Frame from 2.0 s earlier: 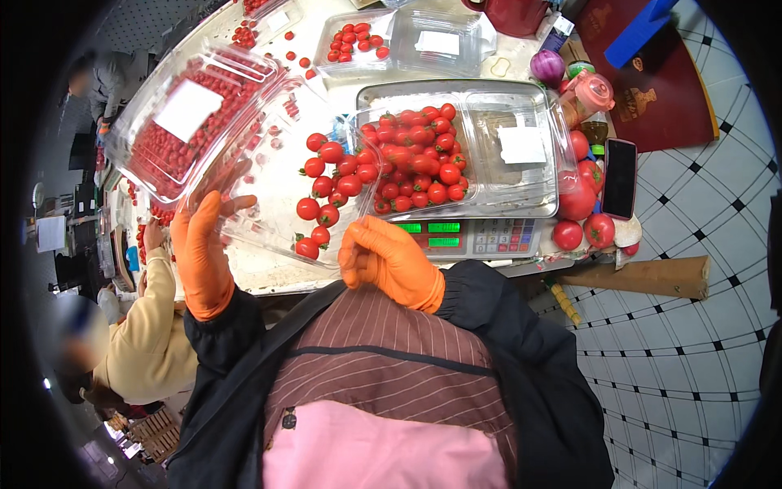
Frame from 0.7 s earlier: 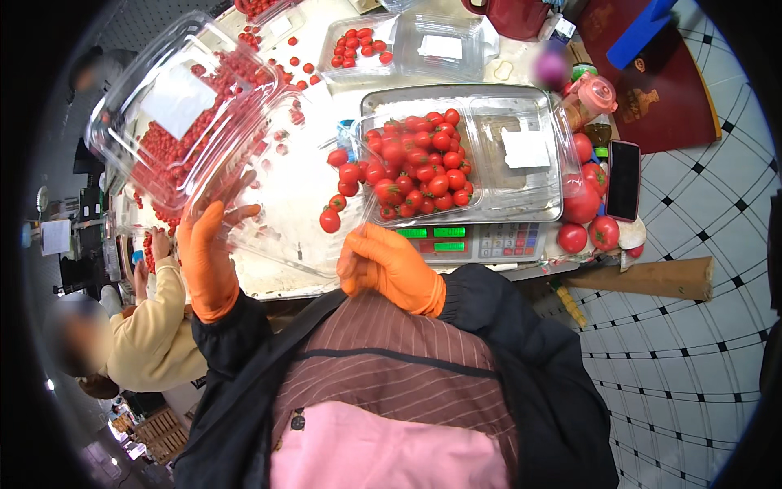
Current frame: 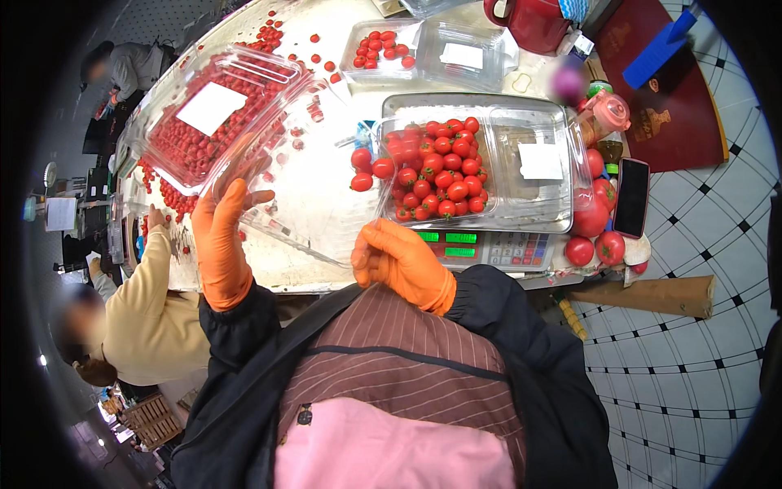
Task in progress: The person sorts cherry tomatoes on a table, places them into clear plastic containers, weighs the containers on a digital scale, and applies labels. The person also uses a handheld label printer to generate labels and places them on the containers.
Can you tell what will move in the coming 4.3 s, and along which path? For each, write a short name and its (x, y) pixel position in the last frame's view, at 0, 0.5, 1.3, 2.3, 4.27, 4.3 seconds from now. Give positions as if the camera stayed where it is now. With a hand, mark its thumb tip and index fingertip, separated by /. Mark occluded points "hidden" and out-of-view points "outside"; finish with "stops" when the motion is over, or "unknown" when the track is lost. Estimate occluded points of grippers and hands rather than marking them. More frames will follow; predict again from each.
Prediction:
clear plastic clamshell container with label: (269, 153) (270, 152) (244, 168) (242, 174) (262, 86) (262, 86)
left hand: (235, 185)/(245, 152) (228, 184)/(236, 143) (227, 199)/(227, 158) (213, 195)/(218, 175) (273, 145)/(283, 138) (269, 149)/(281, 138)
right hand: (372, 226)/(362, 247) (370, 230)/(360, 246) (354, 240)/(346, 255) (465, 222)/(449, 227) (345, 224)/(341, 229) (347, 226)/(343, 231)

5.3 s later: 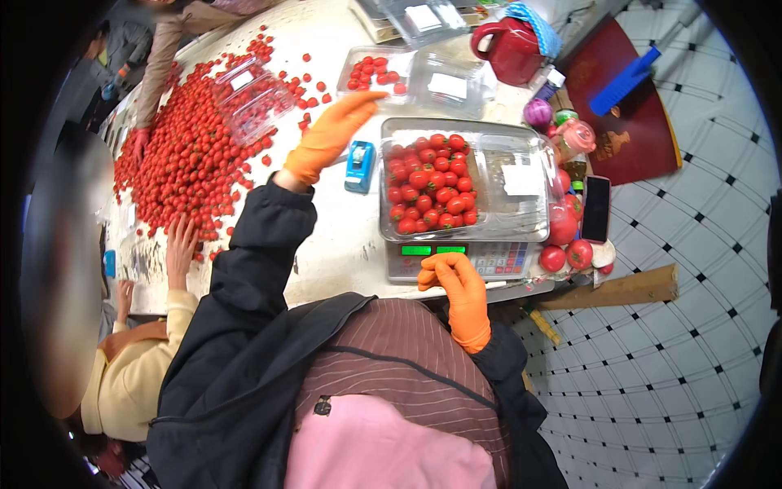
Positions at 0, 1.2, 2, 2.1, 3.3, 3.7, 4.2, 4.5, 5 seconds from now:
clear labeled clamshell box of cherry tomatoes: (462, 183) (462, 183) (462, 183) (462, 183) (462, 183) (462, 183) (462, 183) (462, 183) (431, 181)
handful of cherry tomatoes: hidden hidden hidden hidden (306, 182) (432, 194) hidden hidden hidden
left hand: (367, 111)/(380, 100) (254, 190)/(265, 179) (397, 125)/(415, 110) (334, 109)/(344, 94) (303, 172)/(312, 163) (426, 200)/(439, 181) (278, 174)/(276, 159) (282, 173)/(281, 159) (404, 115)/(398, 88)
right hand: (436, 265)/(425, 265) (519, 236)/(504, 231) (496, 255)/(484, 253) (494, 255)/(482, 253) (512, 238)/(497, 234) (508, 248)/(494, 244) (505, 244)/(492, 241) (507, 243)/(497, 241) (449, 252)/(454, 239)

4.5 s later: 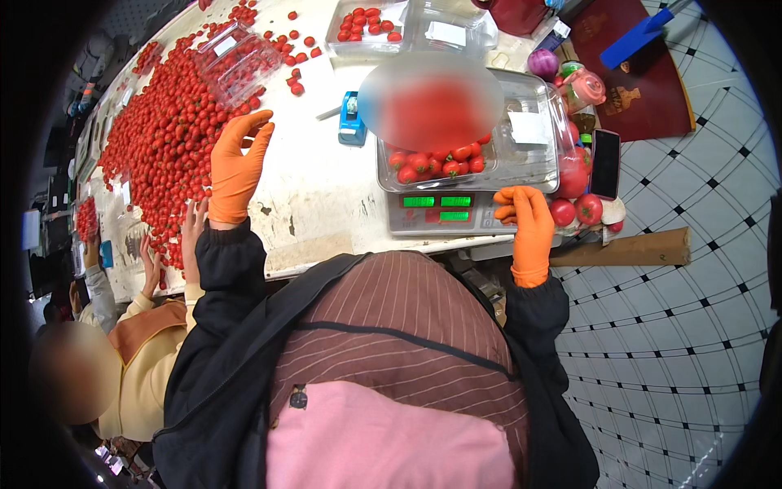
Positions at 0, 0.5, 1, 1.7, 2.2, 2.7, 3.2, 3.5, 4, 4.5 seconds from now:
clear labeled clamshell box of cherry tomatoes: (464, 134) (435, 126) (455, 120) (464, 123) stops
blue tape dispenser: (352, 117) (352, 117) (352, 117) (352, 117) (352, 117) (352, 117) (344, 139) stops
left hand: (272, 126)/(271, 112) (403, 57)/(396, 31) (409, 110)/(399, 116) (397, 145)/(397, 136) (397, 144)/(398, 139) (345, 152)/(338, 143) (354, 161)/(337, 148) (331, 173)/(338, 174) (327, 158)/(349, 166) (341, 168)/(345, 168)
right hand: (518, 193)/(507, 190) (456, 201)/(461, 188) (511, 148)/(516, 135) (525, 170)/(510, 163) (499, 169)/(498, 158) (519, 177)/(523, 159) (345, 188)/(349, 175) (346, 157)/(357, 152) (335, 200)/(339, 203) (342, 236)/(347, 238)

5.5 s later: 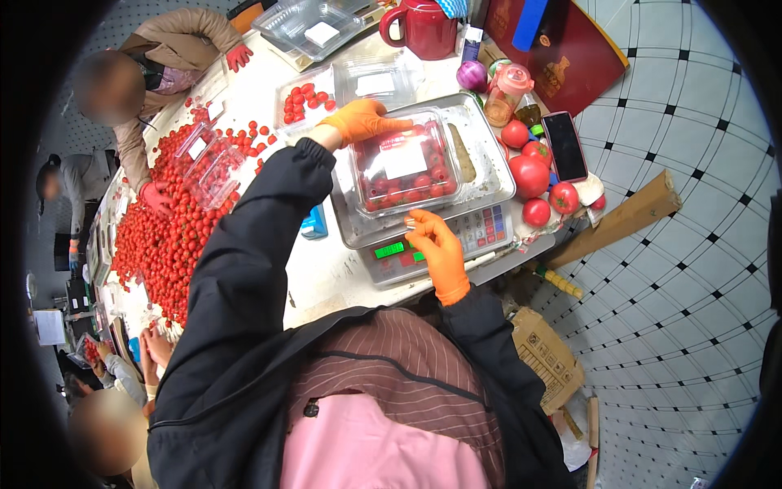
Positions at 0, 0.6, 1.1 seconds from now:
clear labeled clamshell box of cherry tomatoes: (404, 163) (357, 224) (329, 286)
strip of clear tape: (412, 227) (432, 198) hidden
left hand: (407, 130)/(381, 119) (297, 252)/(325, 230) (281, 329)/(301, 296)
right hand: (409, 237)/(415, 236) (469, 195)/(467, 207) (348, 252)/(328, 242)

